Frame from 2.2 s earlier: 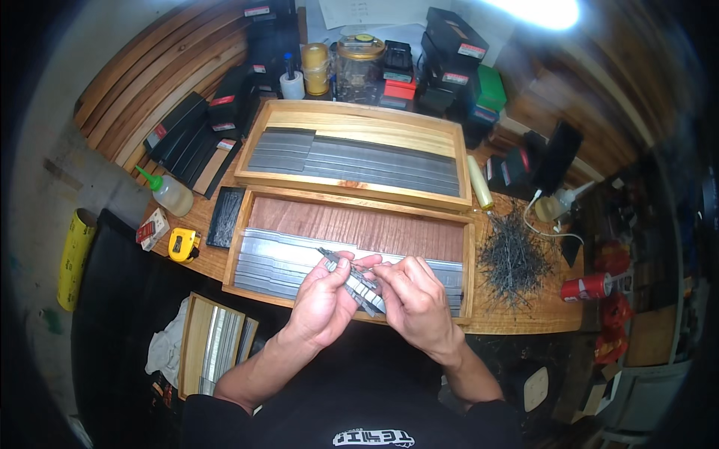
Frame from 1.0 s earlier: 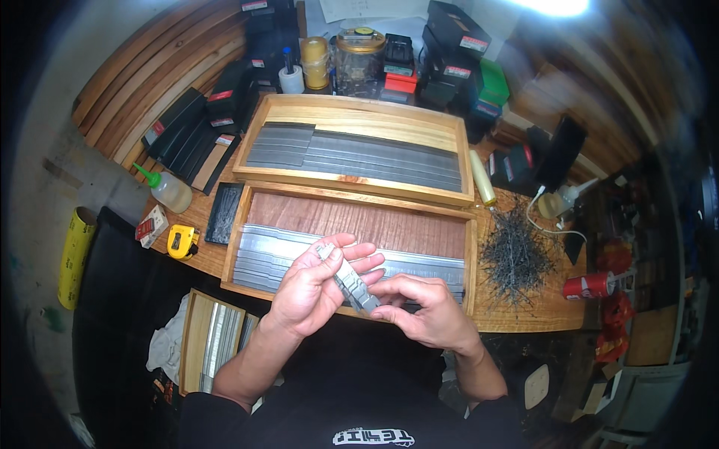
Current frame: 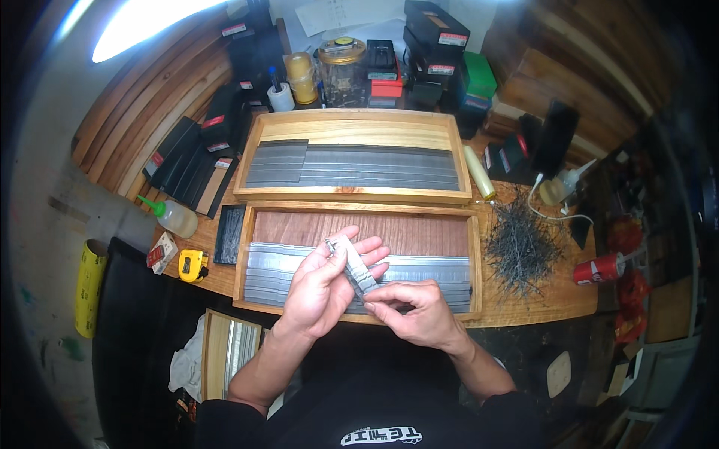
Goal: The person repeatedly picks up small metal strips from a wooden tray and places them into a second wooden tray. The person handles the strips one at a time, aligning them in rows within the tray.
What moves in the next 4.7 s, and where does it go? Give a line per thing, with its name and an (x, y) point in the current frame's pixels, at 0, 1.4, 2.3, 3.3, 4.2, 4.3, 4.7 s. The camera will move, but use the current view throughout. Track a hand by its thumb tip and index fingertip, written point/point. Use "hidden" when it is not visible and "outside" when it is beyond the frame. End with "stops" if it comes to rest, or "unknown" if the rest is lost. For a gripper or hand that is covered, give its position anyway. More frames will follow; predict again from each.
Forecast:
bundle of grey metal strips: (356, 269) (372, 292) (400, 349) (521, 320) (500, 310) (496, 306) (507, 296)
pile of thin metal scraps: (520, 245) (520, 245) (520, 245) (520, 245) (530, 233) stops
left hand: (341, 247)/(354, 227) (373, 293)/(387, 259) (402, 350)/(404, 347) (442, 366)/(464, 346) (503, 254)/(526, 255) (480, 257)/(498, 256) (310, 274)/(320, 259)
right hand: (370, 305)/(364, 295) (378, 342)/(376, 327) (384, 385)/(382, 374) (496, 352)/(499, 346) (486, 339)/(486, 335) (484, 336)/(483, 331) (508, 366)/(505, 351)

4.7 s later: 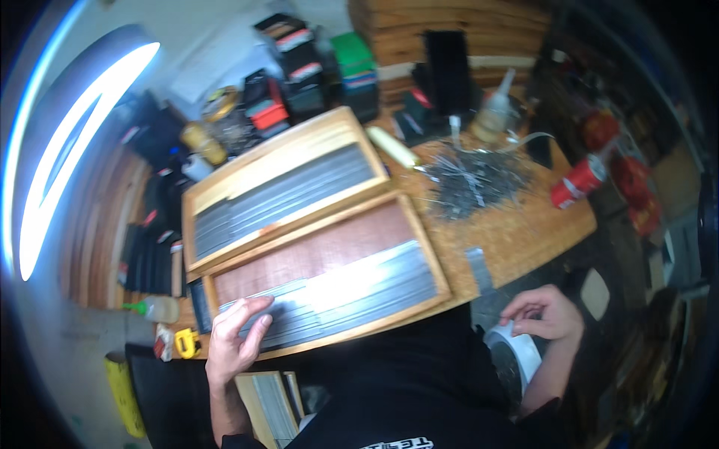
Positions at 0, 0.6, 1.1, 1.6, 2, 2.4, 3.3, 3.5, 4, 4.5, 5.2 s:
bundle of silver metal strips: (221, 225) (221, 225) (226, 222) (216, 230) (215, 231) (208, 217) (323, 299) (312, 301) stops
left hand: (267, 318)/(269, 302) (238, 253)/(235, 237) (239, 252)/(236, 240) (215, 220)/(208, 210) (222, 222)/(213, 209) (179, 243)/(174, 234) (366, 346)/(360, 324) (365, 345)/(359, 323) (352, 345)/(342, 323) (334, 350)/(300, 329) (272, 364)/(236, 340)
right hand: (509, 330)/(500, 314) (239, 199)/(239, 196) (225, 203)/(232, 199) (209, 207)/(215, 204) (206, 208)/(210, 207) (208, 183)/(212, 184) (312, 277)/(314, 275) (310, 263)/(311, 256) (325, 294)/(338, 304) (312, 303)/(324, 317) (250, 332)/(253, 343)

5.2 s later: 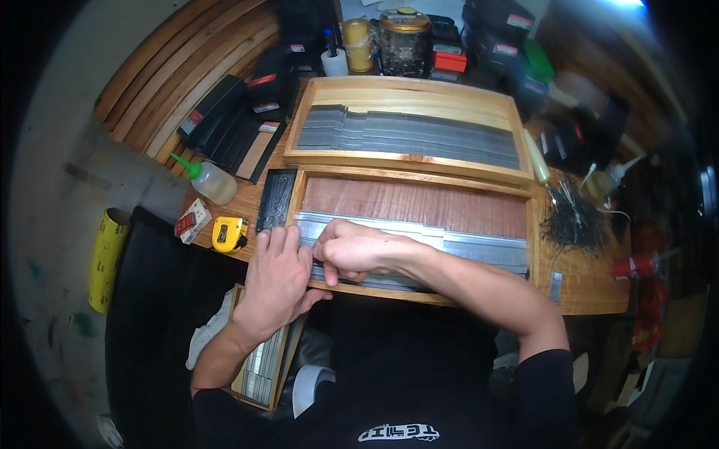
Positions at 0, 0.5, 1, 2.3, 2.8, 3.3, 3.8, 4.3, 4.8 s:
bundle of silver metal strips: (334, 127) (334, 127) (334, 127) (336, 128) (333, 128) (446, 206) (445, 257) stops
left hand: (326, 298)/(300, 254) (313, 296)/(276, 235) (329, 212)/(314, 166) (340, 111)/(329, 95) (348, 117)/(350, 98) (461, 208)/(431, 156) (445, 321)/(465, 299) (449, 316)/(466, 291) (444, 306)/(457, 291)
right hand: (324, 253)/(318, 266) (305, 247)/(298, 256) (351, 105)/(351, 108) (330, 106)/(337, 101) (317, 106)/(326, 95) (435, 185)/(429, 174) (436, 232)/(434, 223) (459, 219)/(459, 225) (418, 246)/(413, 262)

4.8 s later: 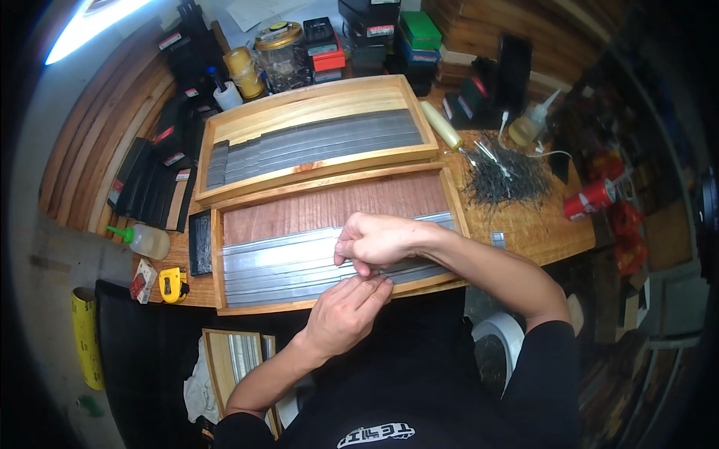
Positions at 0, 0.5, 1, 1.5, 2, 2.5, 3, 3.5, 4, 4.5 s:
bundle of silver metal strips: (220, 163) (220, 163) (220, 163) (222, 163) (219, 163) (385, 221) (394, 251) stops
left hand: (382, 299)/(388, 282) (241, 218)/(230, 199) (235, 192)/(233, 181) (231, 192)/(226, 181) (209, 242)/(203, 231) (320, 301)/(313, 284) (404, 323)/(412, 296) (409, 319)/(417, 282) (408, 312)/(413, 278) (402, 311)/(404, 278)
right hand: (337, 249)/(341, 265) (243, 140)/(242, 140) (228, 144)/(233, 138) (222, 145)/(229, 142) (209, 140)/(214, 138) (362, 190)/(363, 186) (377, 232)/(376, 222) (401, 246)/(400, 246) (365, 242)/(369, 258) (387, 241)/(392, 256)

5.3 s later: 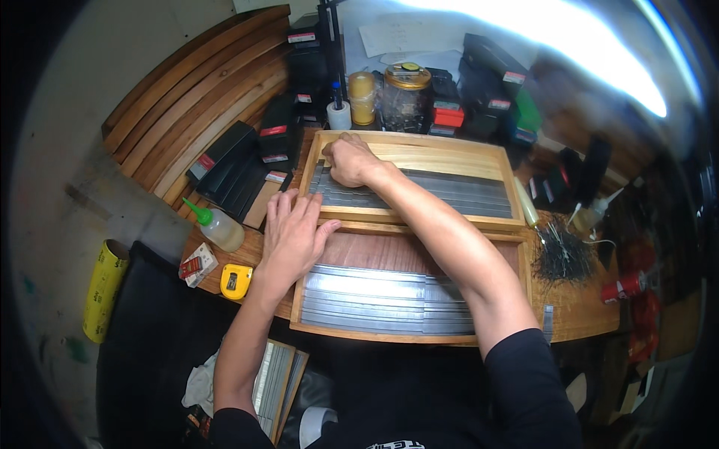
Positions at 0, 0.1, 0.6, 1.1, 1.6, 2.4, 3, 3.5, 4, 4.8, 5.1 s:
narrow bundle of metal strips: (316, 180) (316, 180) (315, 177) (489, 285) (473, 301) (479, 300) (481, 302) stops
thin bundle of metal strips: hidden hidden hidden hidden hidden hidden hidden (476, 195) (476, 195) (490, 177) (475, 192)
left hand: (336, 222)/(317, 195) (340, 221)/(319, 195) (323, 221)/(309, 200) (417, 334)/(419, 307) (466, 365)/(482, 334) (469, 358)/(481, 327) (472, 354)/(484, 325) (458, 280)/(453, 255) (482, 216)/(476, 201) (485, 184)/(481, 171) (469, 195)/(468, 192)
right hand: (333, 162)/(326, 153) (332, 161)/(325, 153) (311, 149)/(316, 151) (476, 254)/(474, 250) (465, 284)/(465, 275) (477, 291)/(476, 308) (470, 292)/(468, 310) (484, 127)/(484, 152) (457, 133)/(460, 150) (497, 162)/(498, 164) (495, 172)/(495, 175)

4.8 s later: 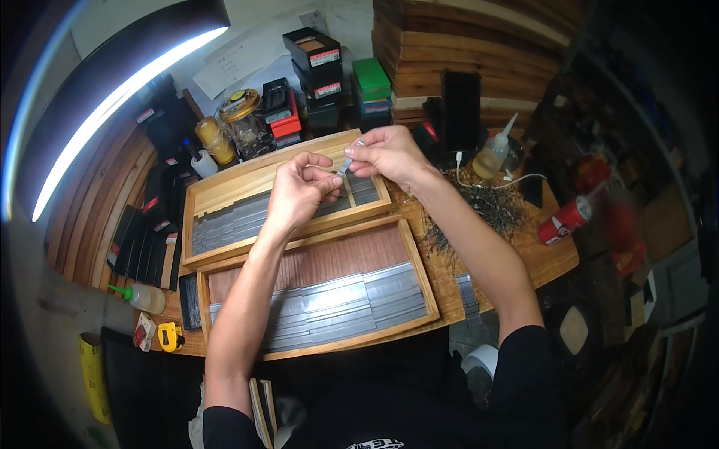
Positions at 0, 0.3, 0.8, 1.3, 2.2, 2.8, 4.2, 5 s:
thin bundle of metal strips: (346, 166) (338, 186) hidden hidden (341, 196) (341, 194) (314, 274) (307, 277)
wide bundle of metal strips: (363, 190) (363, 190) (363, 190) (363, 190) (363, 190) (362, 183) (337, 267) (327, 275)
left hand: (338, 177)/(333, 165) (329, 194)/(328, 190) (322, 203)/(323, 204) (322, 202)/(323, 202) (342, 194)/(345, 193) (339, 186)/(341, 185) (329, 296)/(334, 283) (341, 292)/(344, 272)
right hand: (344, 149)/(350, 150) (350, 159)/(359, 160) (364, 164)/(371, 159) (365, 166)/(370, 163) (367, 164)/(371, 165) (356, 186)/(361, 179) (348, 321)/(344, 309) (354, 275)/(356, 270)

